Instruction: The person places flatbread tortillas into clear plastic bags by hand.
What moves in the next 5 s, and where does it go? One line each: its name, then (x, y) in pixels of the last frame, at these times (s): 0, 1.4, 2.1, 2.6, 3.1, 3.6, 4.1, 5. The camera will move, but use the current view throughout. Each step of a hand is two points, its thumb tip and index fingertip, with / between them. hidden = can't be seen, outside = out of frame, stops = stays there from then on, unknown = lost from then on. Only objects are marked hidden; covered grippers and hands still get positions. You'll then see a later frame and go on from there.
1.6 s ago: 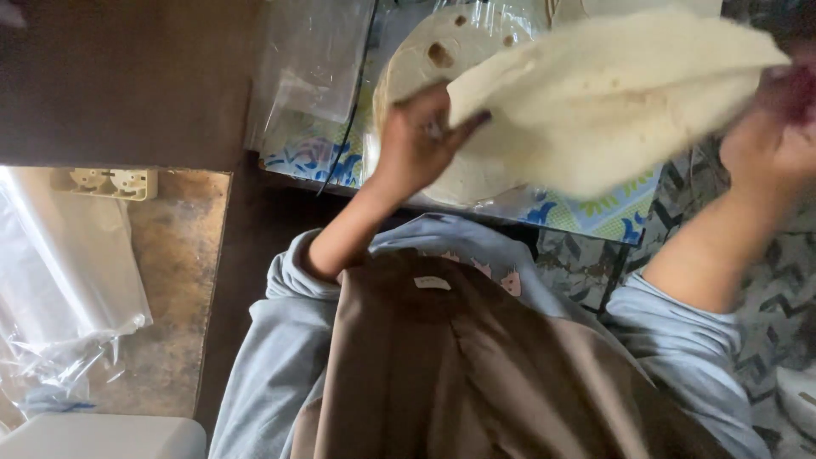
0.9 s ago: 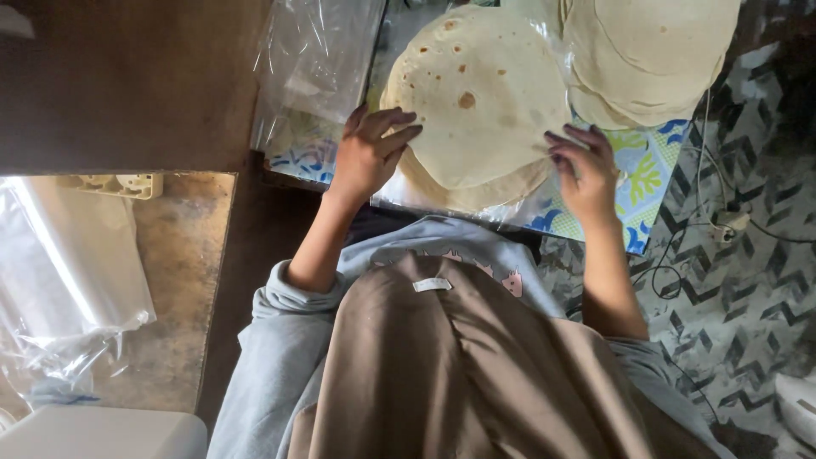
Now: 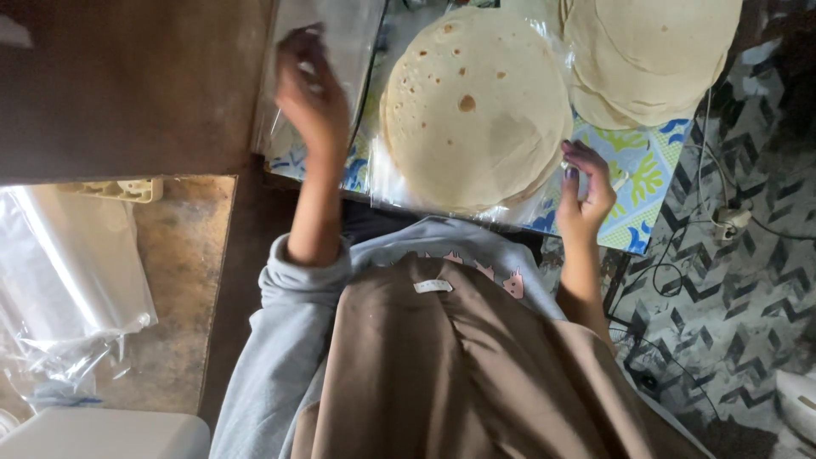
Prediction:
clear plastic sheet: (321, 64) (483, 107) (482, 103) (483, 110) stops
left hand: (315, 47)/(311, 32) (397, 46)/(369, 15) (398, 100)/(365, 64) (400, 121)/(390, 100) (406, 122)/(397, 106) (407, 123)/(396, 110) (410, 136)/(394, 117) (486, 131)/(482, 80)
right hand: (570, 170)/(569, 156) (572, 144)/(582, 132) (556, 161)/(565, 159) (562, 181)/(570, 180) (550, 145)/(568, 139) (569, 136)/(577, 136) (563, 147)/(573, 146) (496, 87)/(517, 46)

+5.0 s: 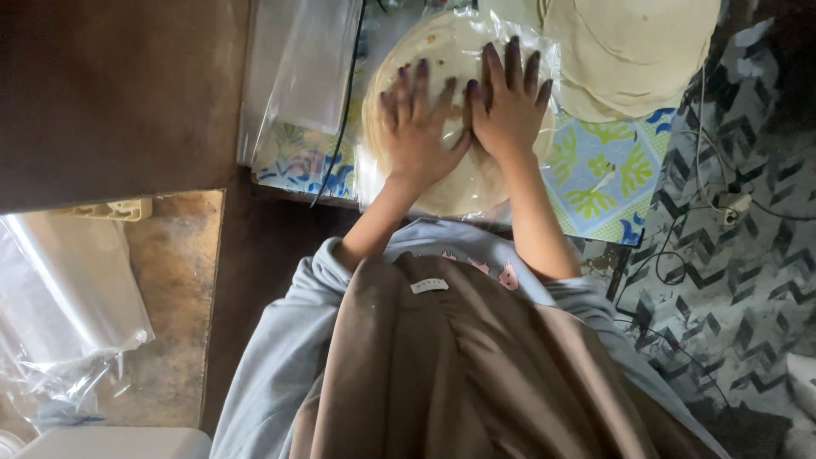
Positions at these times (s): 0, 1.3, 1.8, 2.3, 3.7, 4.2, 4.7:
pale round tortilla: (640, 26) (651, 7) (615, 106) (549, 287) (450, 112) stops
clear plastic sheet: hidden hidden hidden hidden (295, 84) (262, 71) (407, 94)
left hand: (466, 131)/(458, 82) (342, 139)/(336, 113) (340, 142)/(337, 120) (469, 294)/(488, 217) (318, 96)/(302, 75) (234, 65)/(242, 60) (314, 115)/(330, 108)
right hand: (473, 88)/(491, 47) outside unknown

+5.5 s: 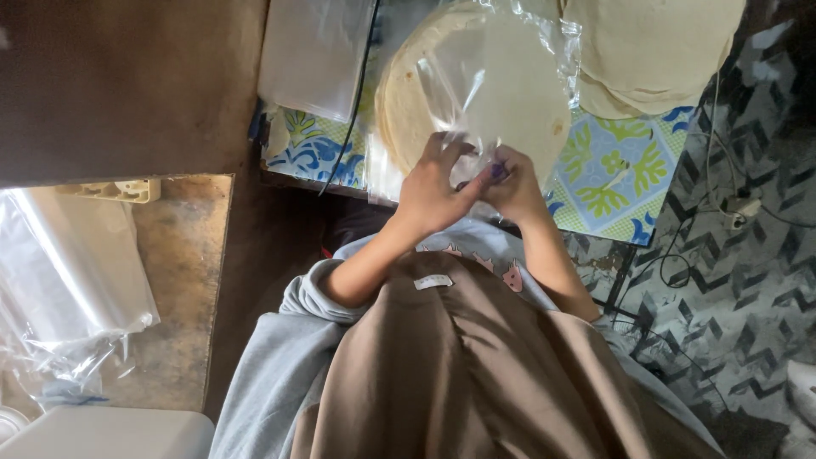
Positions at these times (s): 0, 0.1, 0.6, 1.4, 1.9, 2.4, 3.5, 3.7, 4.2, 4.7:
clear plastic sheet: (469, 108) (469, 114) (485, 116) (602, 94) (618, 122) (543, 110) (657, 117) (617, 118) (642, 137) (516, 105)
clear plastic sheet: hidden hidden hidden hidden hidden hidden (295, 71) (295, 54) (320, 48) (320, 48)
left hand: (481, 170)/(470, 144) (474, 171)/(466, 145) (472, 167)/(456, 155) (303, 39)/(309, 20) (446, 112)/(431, 58) (440, 137)/(439, 127) (225, 67)/(229, 57) (301, 39)/(295, 22) (381, 85)/(378, 65) (439, 103)/(426, 90)
right hand: (474, 178)/(489, 172) (474, 190)/(481, 175) (497, 168)/(490, 165) (696, 149)/(677, 137) (631, 176)/(610, 191) (626, 160)/(611, 163) (670, 163)/(669, 167) (652, 172)/(646, 174) (690, 189)/(686, 199) (621, 148)/(609, 155)

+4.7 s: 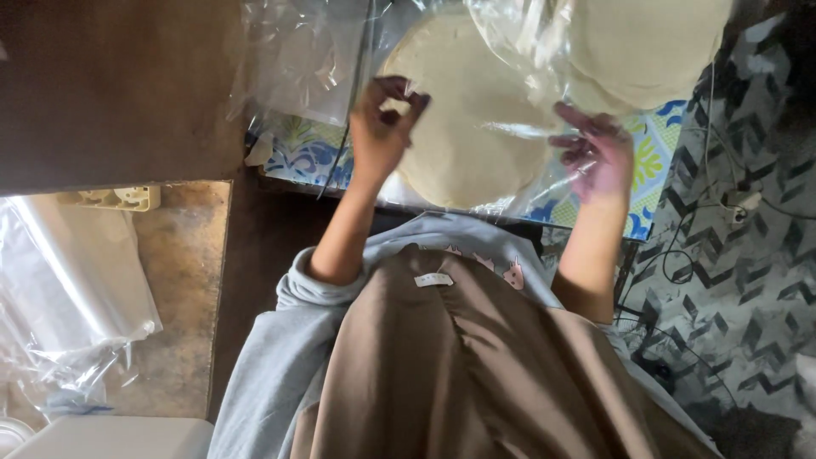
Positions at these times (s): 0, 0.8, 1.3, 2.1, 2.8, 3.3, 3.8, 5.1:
clear plastic sheet: (504, 102) (464, 113) (471, 107) (471, 107) (471, 107) (471, 107) (471, 107) hidden
pale tortilla with small spots: (648, 28) (648, 28) (648, 28) (657, 23) (703, 17) (772, 212) (600, 295) (469, 92)
left hand: (428, 103)/(414, 90) (379, 141)/(362, 123) (394, 123)/(378, 100) (361, 123)/(341, 96) (337, 127)/(316, 91) (360, 133)/(356, 100) (516, 244)/(516, 167) (396, 122)/(380, 80)
right hand: (609, 141)/(598, 149) (557, 158)/(560, 153) (592, 128)/(616, 113) (597, 57)/(601, 35) (747, 51)/(763, 47) outside/(809, 151) (775, 314)/(800, 272) (542, 121)/(569, 89)

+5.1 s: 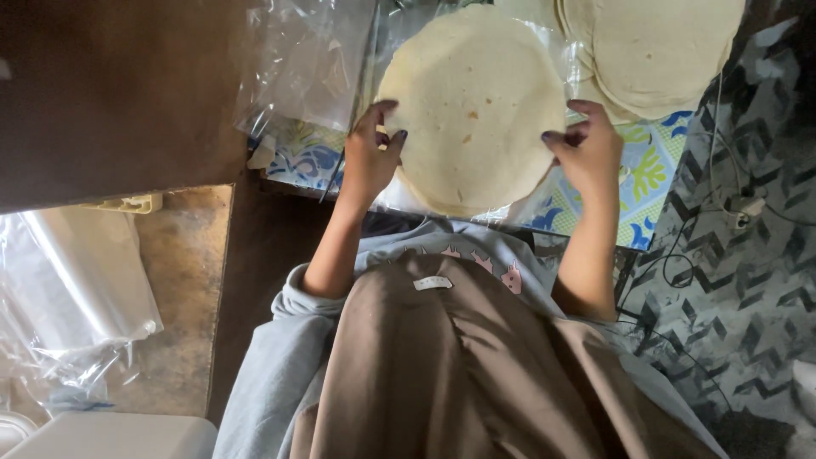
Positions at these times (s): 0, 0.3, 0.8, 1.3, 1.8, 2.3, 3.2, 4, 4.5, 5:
clear plastic sheet: (306, 66) (306, 66) (306, 66) (274, 64) (473, 97) (471, 121) stops
pale round tortilla: (667, 36) (667, 36) (667, 36) (667, 36) (667, 36) (667, 36) (667, 36) (665, 42) (631, 140) (583, 281)
left hand: (401, 136)/(386, 95) (403, 154)/(398, 122) (328, 79)/(306, 52) (226, 55)/(222, 44) (399, 82)/(421, 89) (389, 97)/(383, 96) (486, 131)/(478, 89) (355, 128)/(330, 97) (352, 130)/(344, 103) (504, 267)/(496, 162)
right hand: (546, 137)/(573, 105) (545, 152)/(560, 137) (561, 150)/(578, 135) (557, 149)/(569, 133) (580, 154)/(615, 124) (547, 175)/(551, 173) (517, 108)/(540, 70) (611, 55)/(621, 40) unknown

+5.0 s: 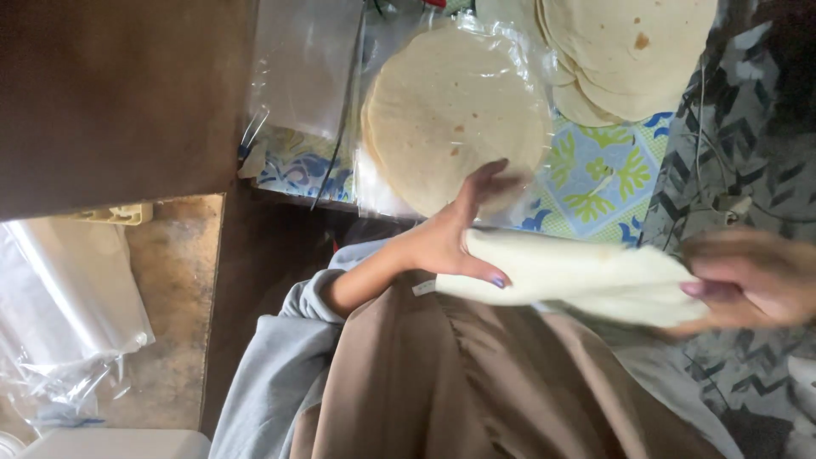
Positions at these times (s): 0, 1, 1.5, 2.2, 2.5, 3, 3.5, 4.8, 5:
pale round tortilla: (574, 277) (460, 128) stops
clear plastic sheet: hidden (310, 86) (305, 72) (444, 136) (446, 127) (471, 127) (469, 121) (458, 120) (454, 123)
left hand: (495, 264)/(486, 159) (332, 89)/(303, 67) (292, 65)/(300, 61) (375, 129)/(390, 111) (364, 135)/(345, 107) (432, 193)/(433, 167) (328, 111)/(339, 115) (400, 124)/(389, 115) (383, 137)/(374, 135)
right hand: (765, 160)/(772, 155) (547, 131)/(569, 111) (556, 134)/(567, 116) (503, 156)/(508, 155) (510, 146)/(524, 166) (537, 187)/(553, 186) (601, 165)/(611, 166) (539, 159)/(538, 164) (530, 174)/(530, 182)

